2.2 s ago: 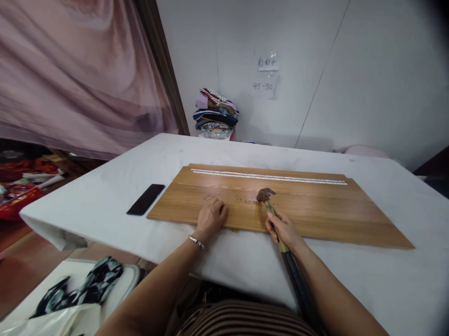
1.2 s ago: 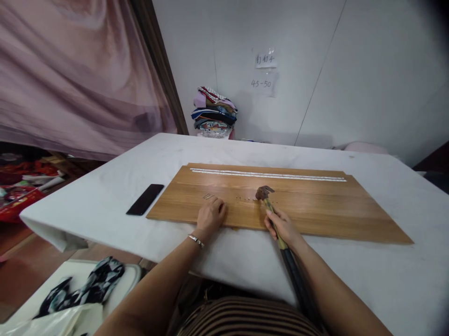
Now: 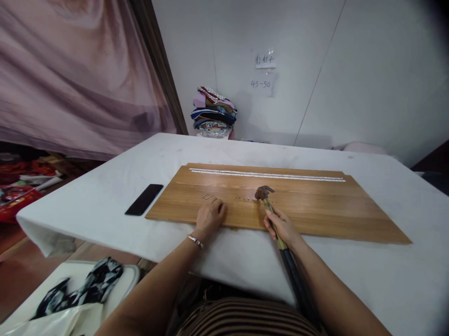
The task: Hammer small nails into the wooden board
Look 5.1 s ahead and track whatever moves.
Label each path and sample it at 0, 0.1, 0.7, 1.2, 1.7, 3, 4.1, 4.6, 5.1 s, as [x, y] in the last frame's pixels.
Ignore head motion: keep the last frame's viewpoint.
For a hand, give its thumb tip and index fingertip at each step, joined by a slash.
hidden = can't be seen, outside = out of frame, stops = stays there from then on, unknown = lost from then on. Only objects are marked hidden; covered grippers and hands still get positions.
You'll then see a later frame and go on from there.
left hand: [224, 204]/[223, 210] [224, 204]/[223, 210] [223, 205]/[223, 210] [223, 205]/[223, 210] [224, 204]/[223, 210] [210, 197]/[211, 198] [212, 194]/[213, 197] [208, 197]/[211, 199] [211, 199]/[216, 199]

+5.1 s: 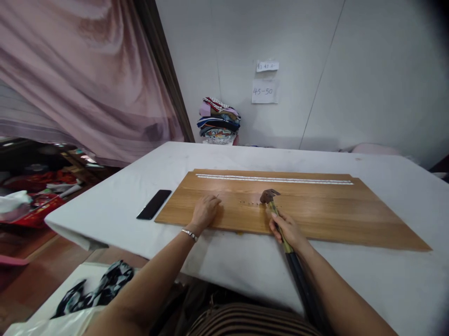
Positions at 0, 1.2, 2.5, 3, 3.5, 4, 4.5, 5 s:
left hand: [216, 204]/[222, 203] [228, 209]/[231, 209] stops

